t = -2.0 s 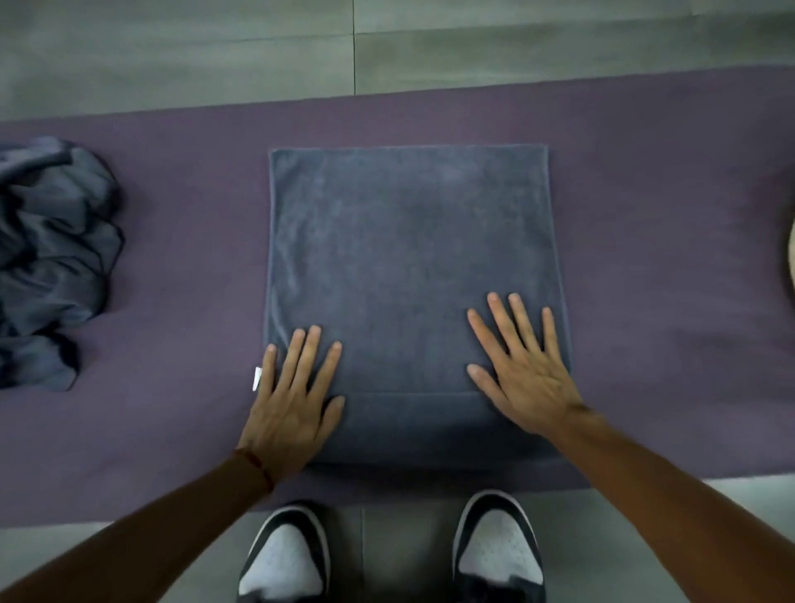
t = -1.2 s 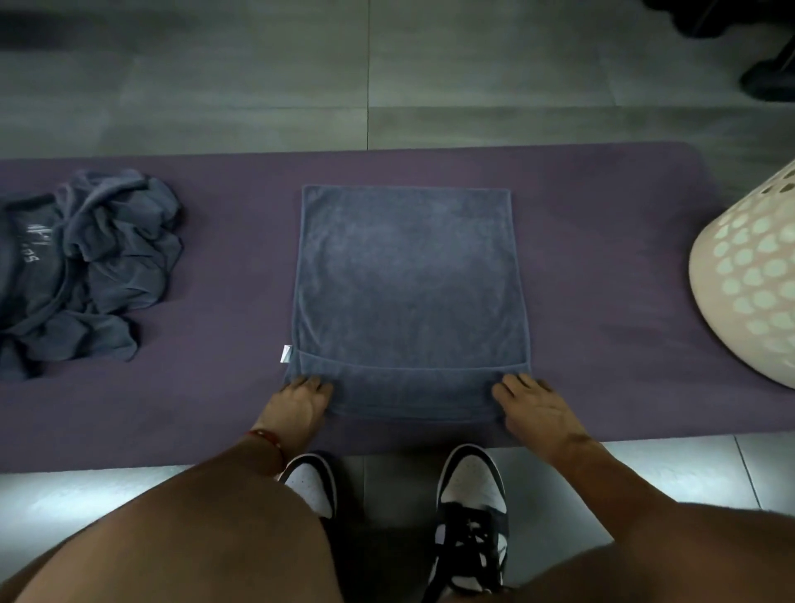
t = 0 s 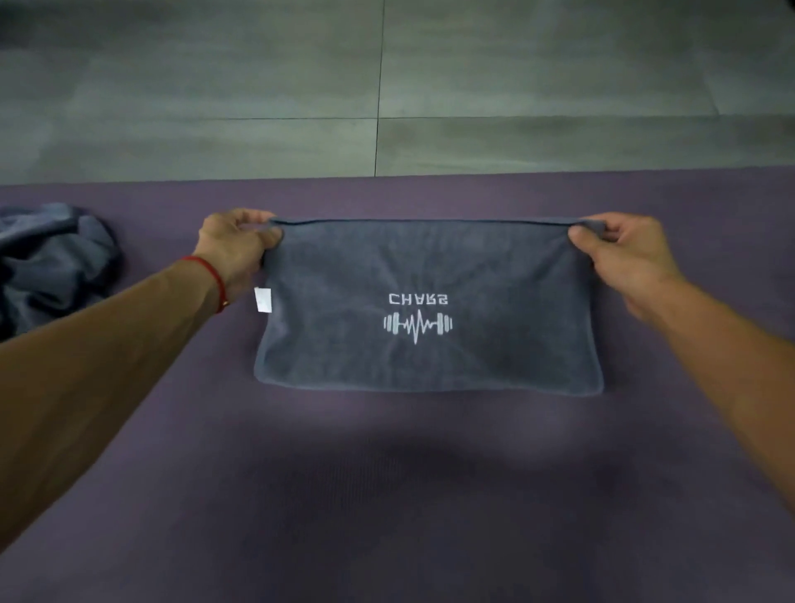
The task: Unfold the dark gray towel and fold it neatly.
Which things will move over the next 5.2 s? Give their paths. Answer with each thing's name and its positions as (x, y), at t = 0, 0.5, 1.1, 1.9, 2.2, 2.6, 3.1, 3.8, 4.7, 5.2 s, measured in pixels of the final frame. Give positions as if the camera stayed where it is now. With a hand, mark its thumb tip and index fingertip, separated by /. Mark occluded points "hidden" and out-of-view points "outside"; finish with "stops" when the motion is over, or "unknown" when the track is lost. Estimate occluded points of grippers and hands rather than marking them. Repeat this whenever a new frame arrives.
dark gray towel: (429, 305) (427, 310) (433, 307) (429, 331) (431, 416) (417, 435) (334, 415) (337, 409) stops
left hand: (280, 231)/(278, 222) (308, 236)/(298, 213) (365, 292)/(351, 244) (277, 385)/(322, 340) (275, 520)/(322, 432) (491, 414)/(496, 400) (261, 401)/(281, 390) (315, 390)/(313, 337) (388, 534)/(379, 455) (395, 489)/(416, 464)
right hand: (569, 229)/(569, 224) (552, 233)/(577, 209) (514, 288)/(531, 246) (561, 370)/(569, 387) (578, 470)/(588, 476) (546, 422)/(550, 397) (366, 430)/(360, 406) (355, 403)/(363, 340) (403, 335)/(432, 294) (417, 334)/(427, 313)

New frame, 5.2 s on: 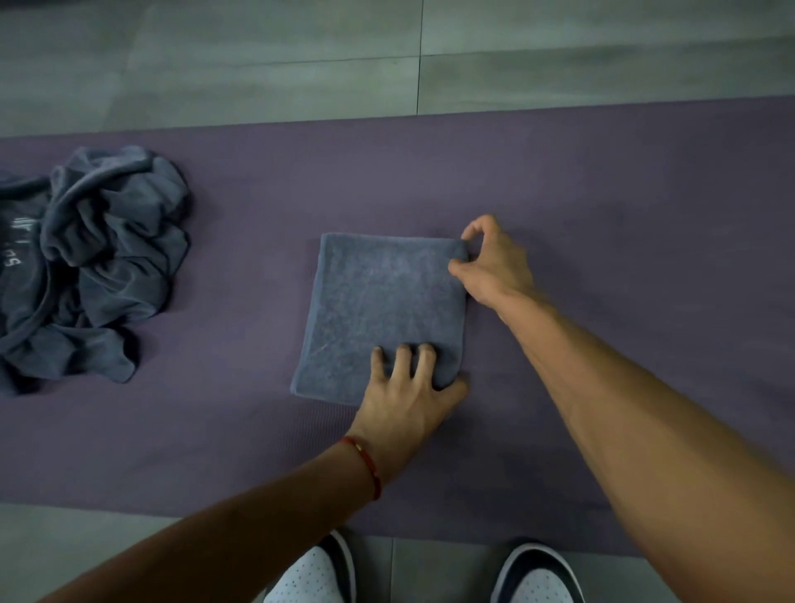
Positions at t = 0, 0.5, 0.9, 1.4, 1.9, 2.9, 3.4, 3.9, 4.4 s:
dark gray towel: (384, 320) (453, 369) (440, 458) (431, 394) (402, 382) (424, 381) (473, 383) (721, 183) (748, 158)
left hand: (435, 391)/(454, 373) (421, 453)/(448, 452) (378, 521)/(396, 530) (340, 403)/(342, 375) (343, 362)/(343, 353) (354, 365)/(349, 337) (403, 345)/(396, 353) (622, 138)/(597, 149) (665, 135)/(652, 101)
right hand: (457, 260)/(467, 241) (557, 382)/(566, 348) (522, 537)/(520, 434) (511, 373)/(519, 353) (441, 358)/(433, 317) (473, 335)/(512, 298) (516, 356)/(536, 364) (780, 192)/(792, 208) (773, 134)/outside

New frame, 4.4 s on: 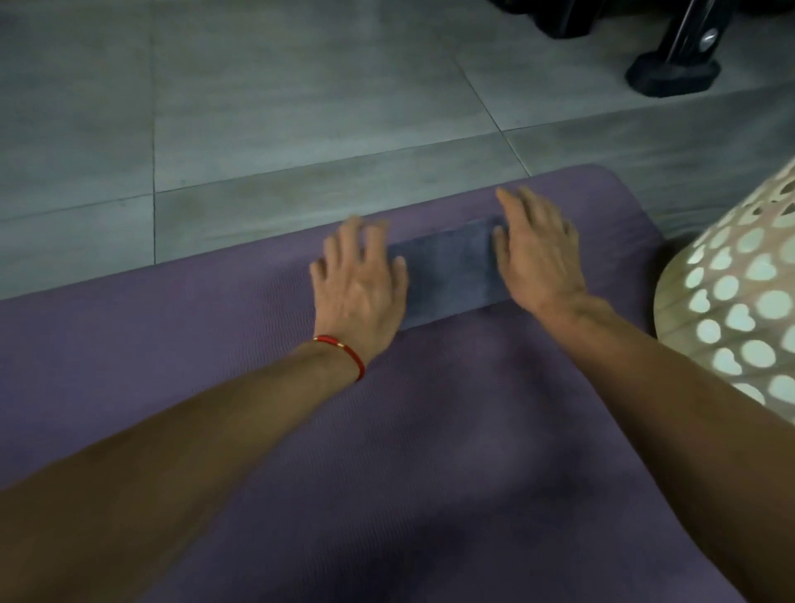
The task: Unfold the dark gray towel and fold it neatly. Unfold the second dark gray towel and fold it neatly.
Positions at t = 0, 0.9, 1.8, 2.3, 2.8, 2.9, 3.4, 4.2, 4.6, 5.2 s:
left hand: (398, 258)/(377, 225) (122, 464)/(161, 364) unknown
right hand: (496, 232)/(505, 194) (419, 359)/(429, 294) unknown

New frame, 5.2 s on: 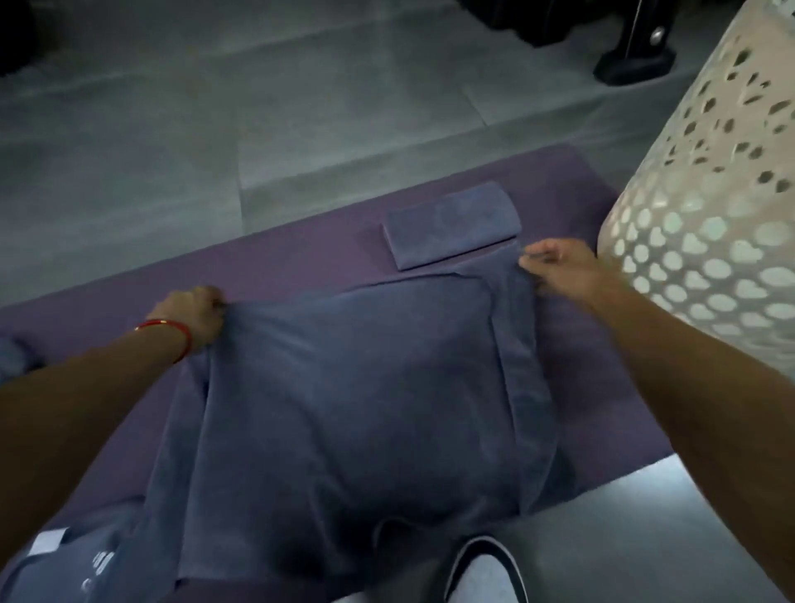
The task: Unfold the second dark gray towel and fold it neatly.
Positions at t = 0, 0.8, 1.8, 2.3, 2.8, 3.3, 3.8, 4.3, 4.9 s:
dark gray towel: (354, 429) (393, 424) (433, 392) (433, 392) (400, 378) (372, 384) (273, 431) (341, 406) (337, 420)
left hand: (215, 311)/(217, 305) (484, 281)/(505, 275) (524, 300)/(527, 268) (132, 540)/(148, 488) outside/(99, 578) outside outside (33, 587)/(15, 597) outside
right hand: (521, 268)/(523, 263) (555, 466)/(561, 463) (587, 443)/(609, 415) (362, 444)/(350, 404) (186, 586)/(130, 574) (83, 548)/(102, 524) (7, 350)/(44, 359) (198, 538)/(198, 494) (255, 599)/(240, 559)

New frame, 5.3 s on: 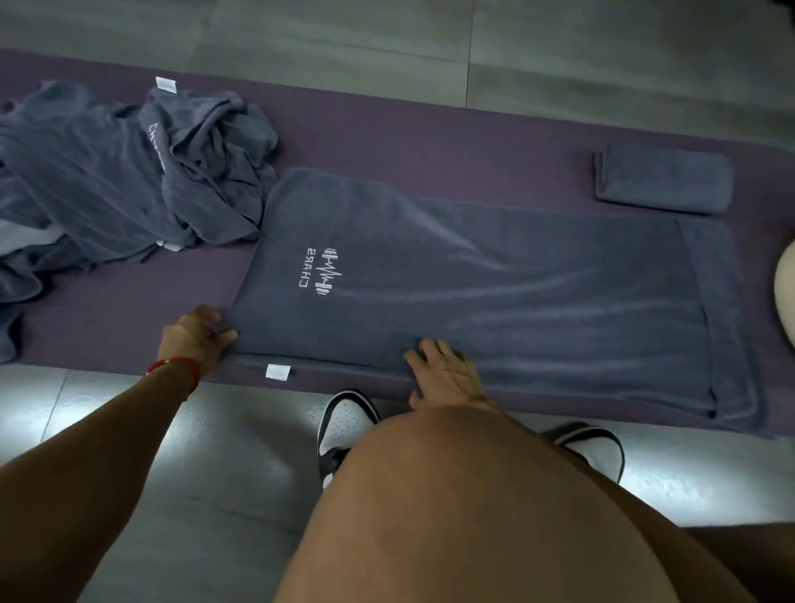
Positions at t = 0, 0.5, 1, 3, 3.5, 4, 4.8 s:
dark gray towel: (497, 296) (520, 303) (520, 303) (520, 303) (520, 303) (485, 304) (472, 306)
left hand: (233, 335)/(215, 324) (418, 313)/(437, 301) (515, 396)/(518, 391) unknown
right hand: (417, 393)/(410, 357) (565, 333)/(560, 321) (682, 422)/(667, 410) (669, 373)/(663, 347) (398, 359)/(382, 342) (339, 372)/(333, 346) (447, 215)/(443, 188)

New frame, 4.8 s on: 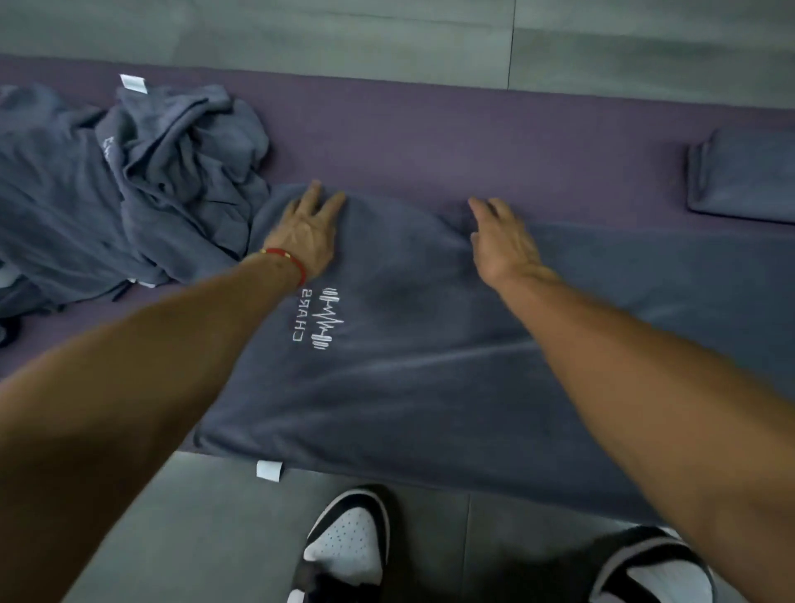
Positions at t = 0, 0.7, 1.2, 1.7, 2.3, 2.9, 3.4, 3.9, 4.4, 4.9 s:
dark gray towel: (509, 354) (514, 341) (637, 383) (659, 389) (639, 374) (616, 361) (602, 353) (666, 395) outside (597, 280)
left hand: (328, 232)/(332, 196) (307, 213)/(297, 193) (434, 202)/(441, 202) (758, 172)/(744, 188) outside outside outside outside (613, 2)/(671, 10) unknown
right hand: (480, 237)/(474, 201) (392, 321)/(392, 287) (420, 312)/(427, 319) outside outside outside outside outside outside unknown

